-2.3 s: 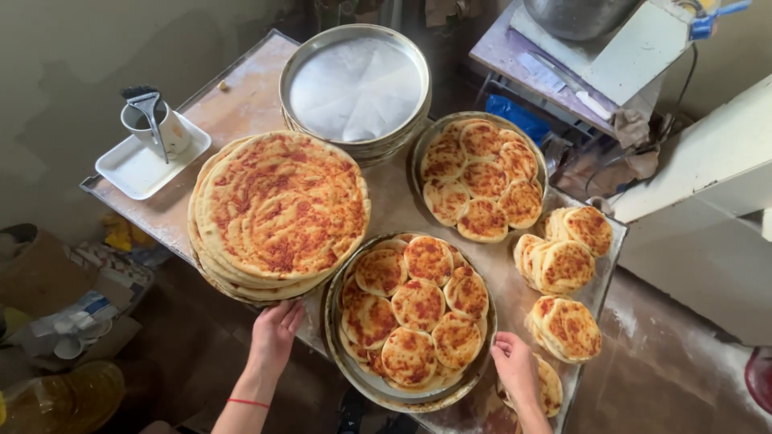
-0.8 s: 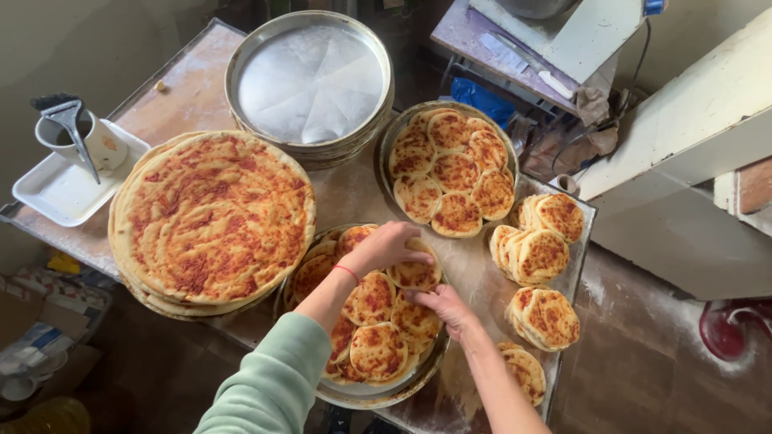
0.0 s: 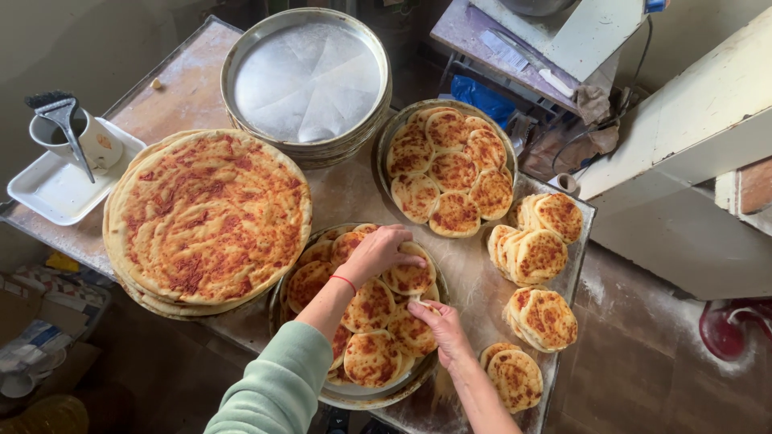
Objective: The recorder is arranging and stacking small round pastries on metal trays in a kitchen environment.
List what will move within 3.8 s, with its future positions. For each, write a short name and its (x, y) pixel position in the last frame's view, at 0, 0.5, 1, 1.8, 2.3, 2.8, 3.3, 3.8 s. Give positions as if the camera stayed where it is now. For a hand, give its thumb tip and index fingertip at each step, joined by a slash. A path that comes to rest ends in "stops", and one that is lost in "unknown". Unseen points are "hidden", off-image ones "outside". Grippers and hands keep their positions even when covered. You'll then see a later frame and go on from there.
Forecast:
small round sauce-topped pastry: (415, 329) (418, 332) (420, 334) (425, 354) (493, 375) (502, 379) stops
small round sauce-topped pastry: (410, 270) (410, 273) (410, 273) (410, 273) (410, 273) (410, 273) (397, 288) (459, 328)
left hand: (423, 266)/(406, 246) (421, 290)/(413, 242) (392, 365)/(389, 299) (389, 365)/(387, 298) (378, 357)/(375, 295) (358, 329)/(342, 276) (375, 306)/(369, 259) (375, 304)/(369, 258)
right hand: (411, 308)/(409, 306) (421, 309)/(423, 306) (397, 328)/(404, 315) (416, 336)/(415, 332) (507, 361)/(509, 358) (453, 311)/(460, 298) (394, 270)/(402, 259) (477, 311)/(483, 308)

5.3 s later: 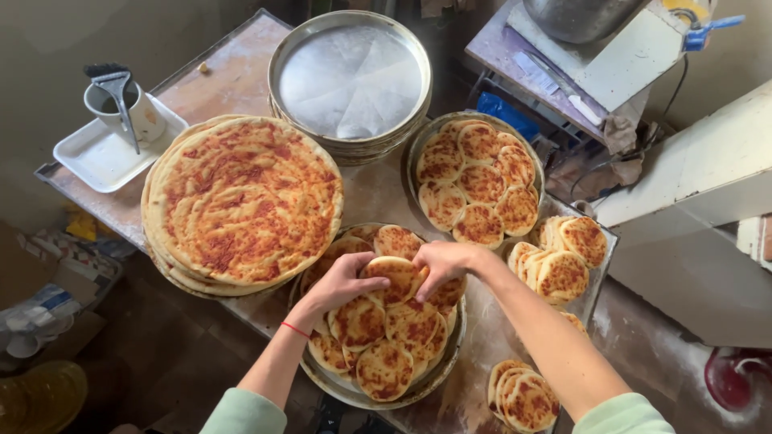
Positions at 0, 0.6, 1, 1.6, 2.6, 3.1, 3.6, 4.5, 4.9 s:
small round sauce-topped pastry: (443, 287) (450, 287) (490, 322) (524, 387) (536, 405) hidden hidden hidden hidden
small round sauce-topped pastry: (390, 278) (372, 270) (360, 267) (363, 262) (447, 255) (529, 393) stops
small round sauce-topped pastry: (413, 322) (413, 322) (413, 322) (413, 322) (413, 322) (413, 322) (434, 346) (450, 350) (445, 348)
small round sauce-topped pastry: (357, 321) (357, 321) (357, 321) (357, 321) (355, 348) (354, 327) (386, 346) (348, 303) (383, 357)
small round sauce-topped pastry: (385, 369) (385, 369) (385, 369) (385, 369) (385, 369) (385, 369) (385, 369) (385, 369) (400, 353)
left hand: (389, 282)/(389, 271) (371, 270)/(372, 262) (354, 268)/(358, 259) (357, 284)/(357, 258) (365, 317)/(367, 305) (351, 300)/(354, 291) (389, 347)/(395, 323) (342, 284)/(342, 269) (395, 364)/(396, 346)
right hand: (422, 300)/(408, 282) (436, 281)/(431, 276) (509, 304)/(507, 297) (526, 369)/(542, 361) (454, 258)/(457, 245) (541, 397)/(547, 379) (418, 353)/(417, 302) (430, 340)/(426, 333) (427, 341)/(422, 332)

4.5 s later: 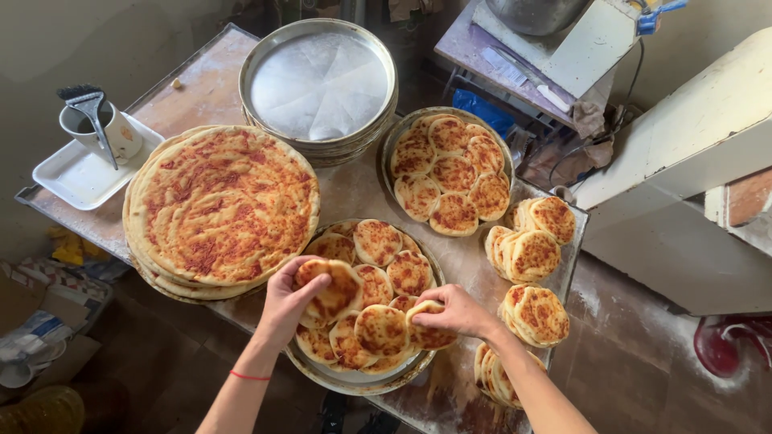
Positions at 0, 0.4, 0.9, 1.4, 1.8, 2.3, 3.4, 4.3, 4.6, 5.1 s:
small round sauce-topped pastry: (431, 325) (424, 322) (424, 323) (427, 303) (443, 305) (476, 269) (466, 274) hidden hidden hidden
small round sauce-topped pastry: (329, 289) (368, 338) (362, 338) (398, 309) (418, 305) (471, 264) (463, 261) stops
small round sauce-topped pastry: (381, 329) (384, 335) (379, 327) (413, 305) (433, 304) (474, 267) (464, 268) hidden hidden hidden
small round sauce-topped pastry: hidden hidden hidden hidden hidden (412, 307) (406, 314) (405, 327) (405, 339) (424, 347)
left hand: (326, 277)/(325, 263) (383, 349)/(384, 333) (369, 330)/(365, 322) (382, 290)/(385, 274) (401, 284)/(419, 274) (408, 282)/(412, 265) (381, 301)/(399, 277) (383, 303)/(399, 278) (383, 301)/(398, 276) (392, 315)/(398, 275)
right hand: (417, 324)/(413, 319) (413, 324)/(408, 317) (429, 306)/(425, 301) (440, 299)/(441, 291) (423, 325)/(448, 292) (478, 277)/(476, 277) (404, 298)/(404, 295) (410, 316)/(413, 311) (418, 328)/(420, 326) (443, 343)/(442, 340)

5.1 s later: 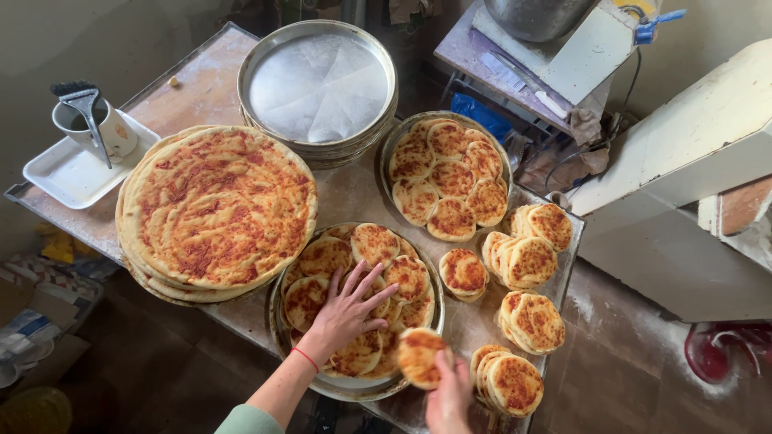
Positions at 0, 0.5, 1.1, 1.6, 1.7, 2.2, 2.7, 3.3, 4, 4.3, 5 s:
small round sauce-topped pastry: (421, 357) (471, 268) (471, 276) (471, 276) (471, 276) (471, 276) (471, 276) hidden hidden hidden hidden
small round sauce-topped pastry: (405, 278) (405, 278) (408, 286) (408, 294) (409, 296) (412, 287) (412, 305) (476, 272) (479, 267) (479, 267) hidden
small round sauce-topped pastry: (375, 246) (375, 246) (375, 246) (375, 246) (375, 246) (375, 246) (375, 246) (375, 246) (377, 248) (409, 259) (491, 273)
left hand: (389, 324)/(397, 283) (383, 323)/(387, 281) (379, 319)/(380, 275) (385, 320)/(379, 275) (385, 320)/(379, 275) (385, 321)/(381, 273) (385, 320)/(378, 273) (385, 316)/(379, 270) (371, 320)/(359, 271) (375, 320)/(362, 269) (323, 319)/(295, 291)
right hand: (440, 353)/(439, 350) (483, 277)/(497, 269) (392, 277)/(408, 261) (403, 278)/(409, 274) (402, 282)/(410, 276) (392, 273)/(397, 272) (405, 282)/(407, 287) (498, 267)/(503, 265) (368, 239)/(380, 229) (417, 241)/(427, 238) (400, 285)/(403, 266)

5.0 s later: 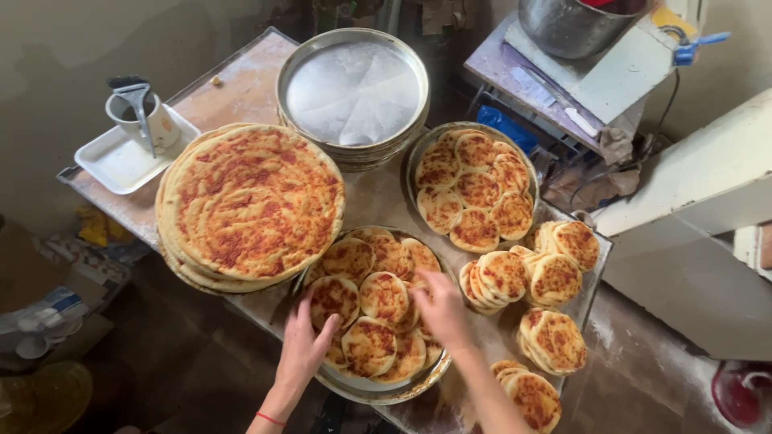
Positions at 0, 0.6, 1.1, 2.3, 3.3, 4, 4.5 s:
small round sauce-topped pastry: (333, 301) (343, 327) (362, 303) (396, 290) (396, 290) (403, 284) (388, 282)
small round sauce-topped pastry: (384, 298) (398, 317) (426, 315) (438, 352) (417, 335) (440, 352) (462, 343)
small round sauce-topped pastry: (369, 346) (369, 346) (354, 348) (383, 342) (400, 331) (427, 341) (446, 335)
left hand: (336, 316)/(312, 287) (344, 312)/(345, 300) (351, 326)/(358, 319) (386, 331)/(400, 305) (368, 307)/(391, 284) (399, 290)/(402, 278) (391, 292)/(384, 273)
right hand: (412, 289)/(415, 272) (392, 300)/(399, 294) (431, 298)/(437, 292) (438, 337)/(445, 321) (426, 326)/(435, 311) (433, 350)/(442, 317) (464, 339)/(470, 308)

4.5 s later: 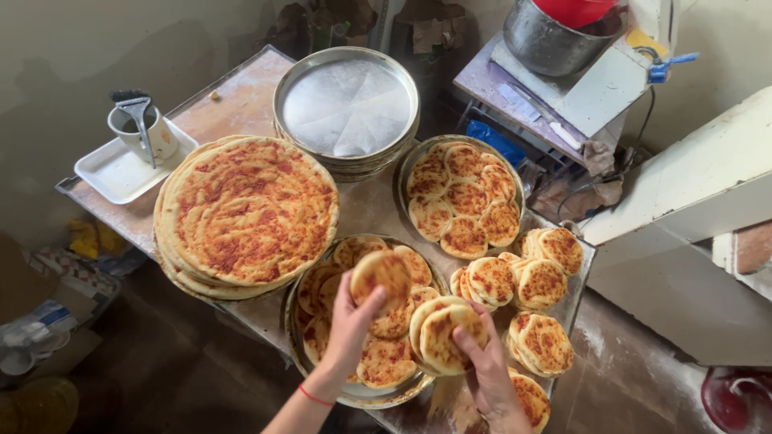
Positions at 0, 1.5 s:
small round sauce-topped pastry: (381, 281) (409, 316)
small round sauce-topped pastry: (454, 338) (458, 384)
small round sauce-topped pastry: (438, 330) (445, 384)
left hand: (385, 289)/(378, 272) (216, 308)/(215, 302)
right hand: (456, 333)/(461, 306) (453, 369)/(435, 361)

